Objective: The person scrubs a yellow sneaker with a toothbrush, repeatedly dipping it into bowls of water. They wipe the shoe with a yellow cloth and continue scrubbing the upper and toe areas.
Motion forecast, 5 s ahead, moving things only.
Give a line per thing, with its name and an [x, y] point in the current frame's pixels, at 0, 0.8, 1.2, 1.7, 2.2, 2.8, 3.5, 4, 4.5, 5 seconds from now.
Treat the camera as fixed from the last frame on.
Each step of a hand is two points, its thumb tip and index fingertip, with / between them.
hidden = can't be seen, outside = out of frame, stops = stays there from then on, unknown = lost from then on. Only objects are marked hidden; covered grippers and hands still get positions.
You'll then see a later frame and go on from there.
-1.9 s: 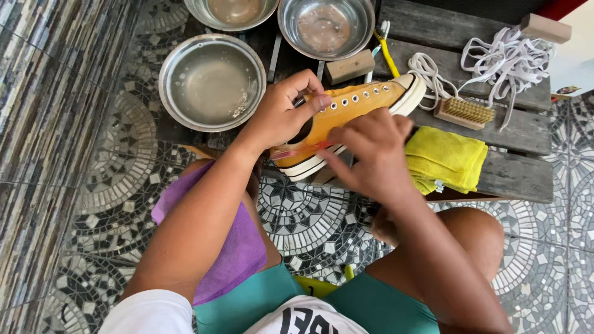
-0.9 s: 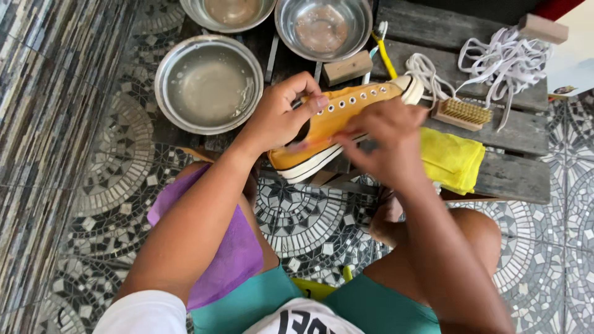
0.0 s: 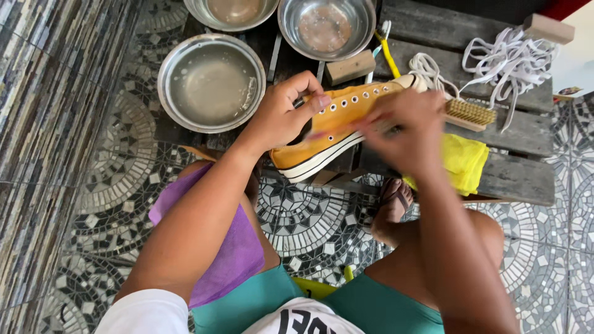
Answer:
red toothbrush: [347, 127] [306, 151] [329, 144] [356, 126] [314, 146] [339, 137] [352, 121] [329, 145] [354, 118] [341, 143]
right hand: [355, 122]/[366, 122] [313, 145]/[328, 153] [333, 140]/[355, 142] [364, 123]/[385, 127] [319, 141]/[340, 148] [347, 130]/[369, 136] [360, 119]/[381, 124] [334, 140]/[354, 147] [363, 116]/[386, 122] [347, 141]/[370, 145]

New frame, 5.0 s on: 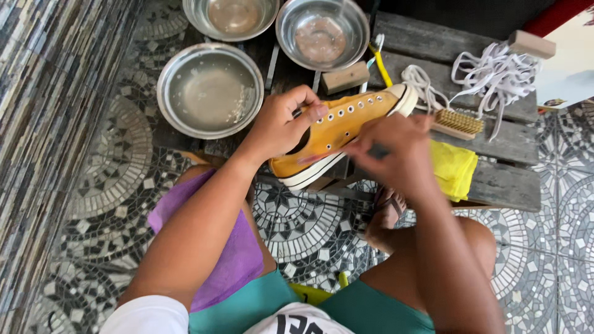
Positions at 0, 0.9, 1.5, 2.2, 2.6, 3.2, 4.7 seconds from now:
red toothbrush: [338, 149] [363, 139] [357, 144] [343, 151] [341, 145] [333, 151] [388, 122]
right hand: [343, 148]/[365, 151] [364, 140]/[388, 140] [362, 142]/[384, 145] [348, 151]/[367, 154] [346, 144]/[364, 148] [339, 147]/[357, 151] [397, 119]/[421, 134]

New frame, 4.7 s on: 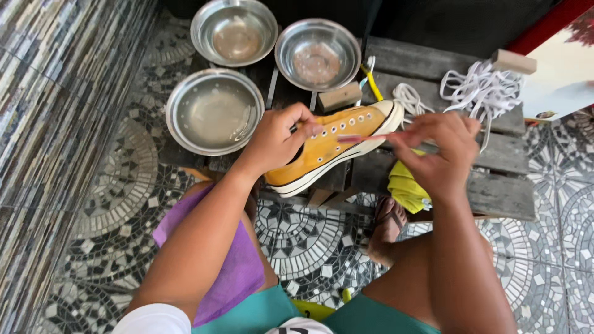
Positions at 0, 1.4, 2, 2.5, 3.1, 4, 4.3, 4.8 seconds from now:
red toothbrush: [379, 137] [337, 55] [343, 38] [351, 49] [332, 50] [330, 77] [382, 158] [364, 160]
left hand: [321, 126]/[315, 126] [258, 54]/[256, 57] [213, 43]/[216, 48] [233, 49]/[235, 54] [219, 59]/[211, 60] [237, 63]/[229, 63] [320, 154]/[318, 151] [319, 144]/[320, 140]
right hand: [387, 134]/[410, 147] [349, 50]/[352, 51] [357, 36]/[368, 41] [354, 53]/[366, 62] [344, 53]/[358, 62] [342, 81]/[361, 85] [388, 159]/[412, 160] [371, 157]/[392, 167]

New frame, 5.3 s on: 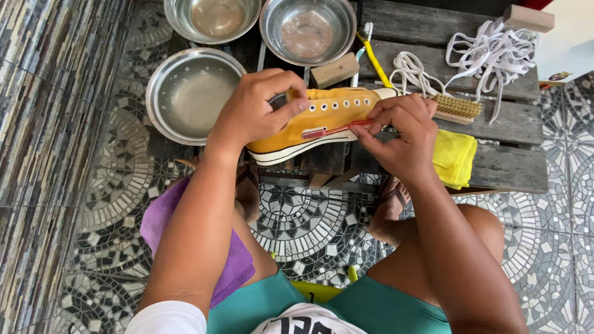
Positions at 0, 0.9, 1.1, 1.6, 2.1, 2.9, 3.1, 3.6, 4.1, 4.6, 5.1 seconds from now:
red toothbrush: [343, 128] [334, 121] [333, 110] [325, 123] [351, 118] [346, 114] [359, 112] [339, 122] [345, 121] [347, 112] [320, 130]
left hand: [310, 104]/[305, 101] [302, 93]/[289, 96] stops
right hand: [352, 123]/[374, 132] [342, 120]/[362, 128] [344, 109]/[362, 116] [334, 121]/[353, 129] [362, 112]/[382, 116] [351, 112]/[371, 122] [367, 107]/[390, 114] [348, 116]/[364, 127] [355, 117]/[374, 119] [352, 109]/[374, 115] [325, 129]/[346, 135]

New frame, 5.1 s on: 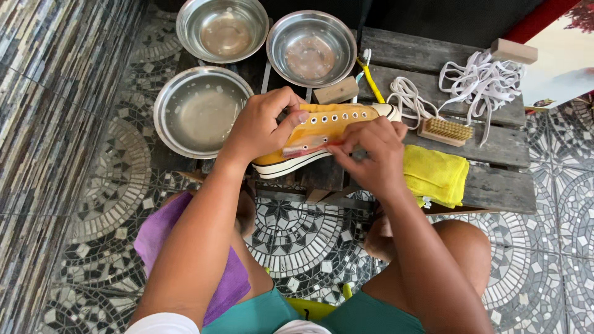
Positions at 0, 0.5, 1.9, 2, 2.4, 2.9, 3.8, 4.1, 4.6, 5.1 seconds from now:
red toothbrush: [322, 148] [340, 144] [336, 143] [352, 136] [361, 130] [327, 143] [345, 145] [334, 147] [359, 133] [340, 132]
right hand: [328, 147]/[347, 153] [347, 143]/[367, 149] [343, 143]/[361, 146] [359, 131]/[376, 138] [371, 126]/[390, 131] [332, 141]/[349, 148] [349, 142]/[368, 148] [340, 145]/[356, 150] [365, 130]/[383, 135] [347, 131]/[359, 141]

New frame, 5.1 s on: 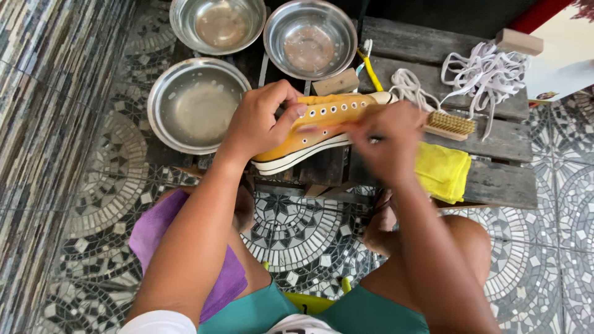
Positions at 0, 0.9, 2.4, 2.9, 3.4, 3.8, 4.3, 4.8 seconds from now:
red toothbrush: [338, 126] [332, 141] [342, 125] [327, 124] [334, 121] [334, 123] [323, 132] [316, 140]
right hand: [345, 124]/[357, 135] [339, 139]/[354, 144] [350, 122]/[370, 130] [333, 122]/[350, 132] [341, 119]/[359, 130] [343, 120]/[361, 130] [336, 122]/[350, 134] [322, 133]/[342, 146]

